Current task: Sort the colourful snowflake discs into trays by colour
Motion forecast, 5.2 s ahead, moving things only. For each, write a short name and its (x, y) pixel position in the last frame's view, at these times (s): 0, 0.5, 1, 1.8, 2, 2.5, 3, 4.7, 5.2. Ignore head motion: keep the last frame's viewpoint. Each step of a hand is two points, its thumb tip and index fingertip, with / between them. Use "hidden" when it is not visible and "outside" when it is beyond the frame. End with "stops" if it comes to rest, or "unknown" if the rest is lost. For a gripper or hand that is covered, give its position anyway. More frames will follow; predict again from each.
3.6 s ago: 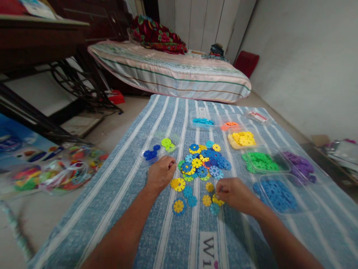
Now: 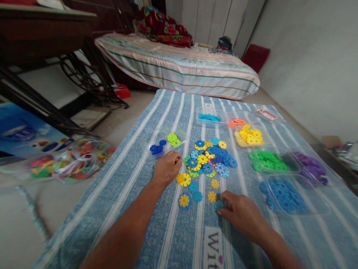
light blue snowflake disc: (220, 205) (206, 207) hidden hidden hidden hidden hidden hidden hidden
turquoise snowflake disc: (197, 197) (197, 197) (197, 198) (210, 115) hidden hidden hidden hidden hidden
yellow snowflake disc: (215, 184) (215, 184) (215, 184) (215, 184) (215, 184) (214, 183) (214, 182) (200, 117) (200, 117)
right hand: (222, 211)/(221, 204) (210, 208)/(209, 208) (200, 200)/(202, 198) (217, 117)/(218, 123) (212, 151)/(213, 157) (216, 184)/(214, 180) (216, 184)/(216, 184) unknown

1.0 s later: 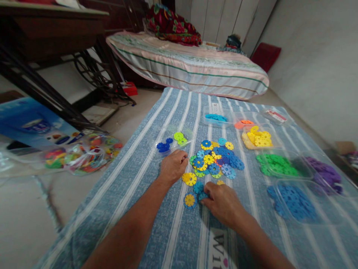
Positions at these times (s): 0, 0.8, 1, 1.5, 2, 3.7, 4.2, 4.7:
turquoise snowflake disc: (202, 197) (219, 114) hidden hidden hidden hidden hidden hidden
yellow snowflake disc: (220, 183) (220, 183) (220, 183) (220, 183) (220, 182) (208, 116) stops
right hand: (206, 199)/(207, 197) (225, 117)/(227, 123) (219, 151)/(219, 157) (222, 184)/(219, 180) (221, 184)/(222, 184) unknown

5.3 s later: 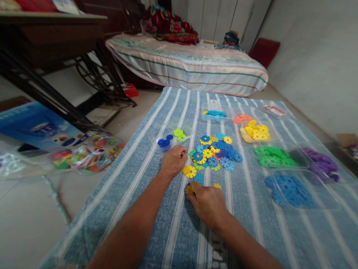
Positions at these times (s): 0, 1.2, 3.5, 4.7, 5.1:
yellow snowflake disc: (189, 190) (222, 135) hidden hidden hidden
right hand: (190, 194)/(192, 189) (220, 125)/(219, 132) (236, 114)/(238, 116) (239, 110)/(243, 114) (223, 163)/(224, 166)

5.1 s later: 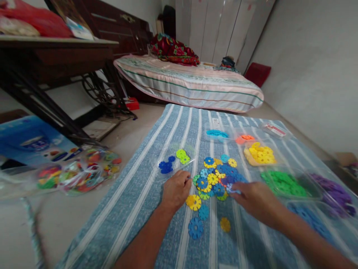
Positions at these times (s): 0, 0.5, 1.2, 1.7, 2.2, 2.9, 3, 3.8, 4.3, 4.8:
yellow snowflake disc: (190, 200) (222, 179) (263, 150) hidden hidden hidden hidden hidden hidden hidden
blue snowflake disc: (196, 228) (196, 228) (196, 228) (196, 228) (196, 228) (196, 228) (196, 227) (255, 216) hidden hidden
right hand: (233, 192)/(235, 195) (192, 200)/(193, 201) (262, 153)/(268, 151) (225, 226)/(223, 217) (226, 228)/(228, 230) (215, 213)/(212, 208) (202, 231)/(199, 223) (266, 224)/(265, 225) (252, 219)/(250, 213) (205, 216)/(205, 210)

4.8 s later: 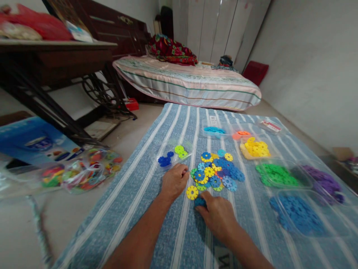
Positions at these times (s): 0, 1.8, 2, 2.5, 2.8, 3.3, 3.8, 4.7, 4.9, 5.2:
yellow snowflake disc: (192, 193) (192, 193) (192, 193) (191, 191) (192, 200) (257, 153) hidden hidden hidden hidden
blue snowflake disc: (215, 182) (215, 182) (215, 182) (215, 182) (215, 182) (215, 182) (216, 180) (295, 200) hidden hidden

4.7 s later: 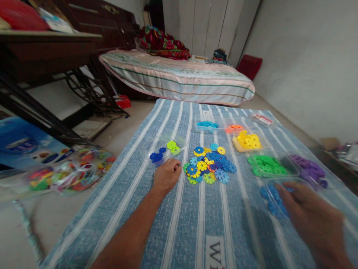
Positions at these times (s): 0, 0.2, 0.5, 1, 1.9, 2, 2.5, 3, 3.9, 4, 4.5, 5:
blue snowflake disc: (192, 170) (192, 170) (192, 170) (192, 170) (191, 170) (190, 171) (211, 168) (250, 190) hidden hidden hidden hidden
right hand: (279, 187)/(281, 186) (233, 182)/(234, 178) (219, 175)/(223, 170) (229, 178)/(228, 180) (191, 176)/(195, 170) (190, 175)/(194, 172) (211, 175)/(209, 174) (248, 191)/(246, 187) (204, 173)/(203, 177) (216, 163)/(214, 167) (206, 166)/(208, 160) (202, 169)/(203, 172)

